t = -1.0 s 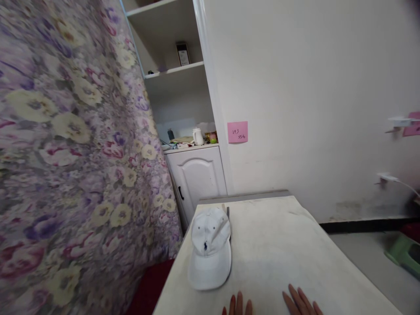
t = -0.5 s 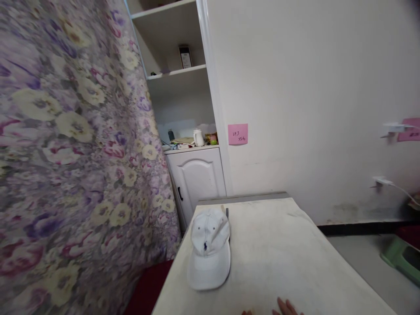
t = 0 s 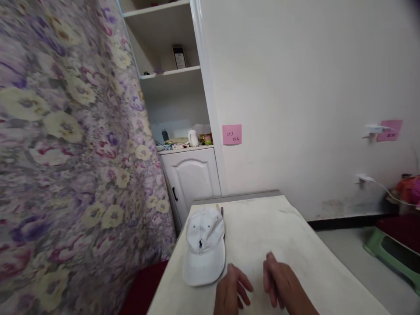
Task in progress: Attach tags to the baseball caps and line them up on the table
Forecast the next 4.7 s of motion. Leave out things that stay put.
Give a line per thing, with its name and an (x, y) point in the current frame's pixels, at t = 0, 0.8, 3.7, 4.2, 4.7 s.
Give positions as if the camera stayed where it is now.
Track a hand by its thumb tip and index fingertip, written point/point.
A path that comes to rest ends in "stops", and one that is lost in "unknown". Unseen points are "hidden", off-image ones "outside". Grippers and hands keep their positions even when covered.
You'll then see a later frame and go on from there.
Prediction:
pale baseball cap with dark polo logo: (205, 243) (205, 243) (211, 217) (261, 260) (273, 270)
left hand: (229, 264)/(251, 291) (220, 240)/(238, 269) (200, 244)/(198, 233) unknown
right hand: (266, 254)/(267, 295) (277, 230)/(272, 269) (233, 248)/(225, 249) (284, 253)/(269, 254) (299, 263)/(279, 271)

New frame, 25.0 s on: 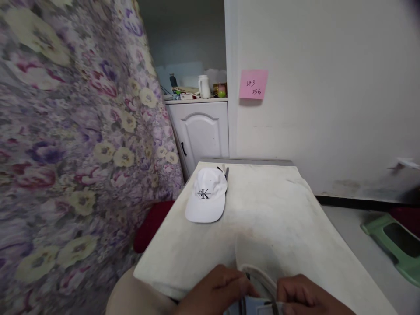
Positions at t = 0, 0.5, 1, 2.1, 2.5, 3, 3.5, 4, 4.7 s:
pale baseball cap with dark polo logo: (257, 282) (257, 282) (257, 280) (260, 284) (261, 285) stops
left hand: (253, 281)/(264, 311) outside outside outside/(277, 313) outside (264, 310)/(286, 311) outside outside outside

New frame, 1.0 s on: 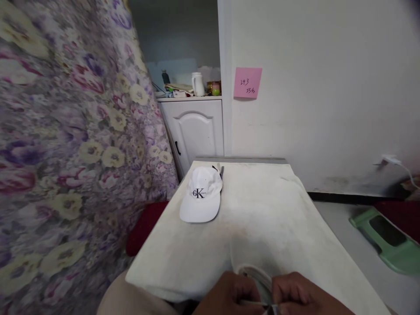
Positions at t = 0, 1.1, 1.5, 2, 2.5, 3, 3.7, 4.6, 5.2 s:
pale baseball cap with dark polo logo: (252, 278) (255, 283) (256, 283) (258, 282) (259, 286) (257, 283) (258, 283) stops
left hand: outside outside/(272, 310) outside/(278, 313) (259, 308)/(281, 308) outside outside outside (266, 309)/outside outside

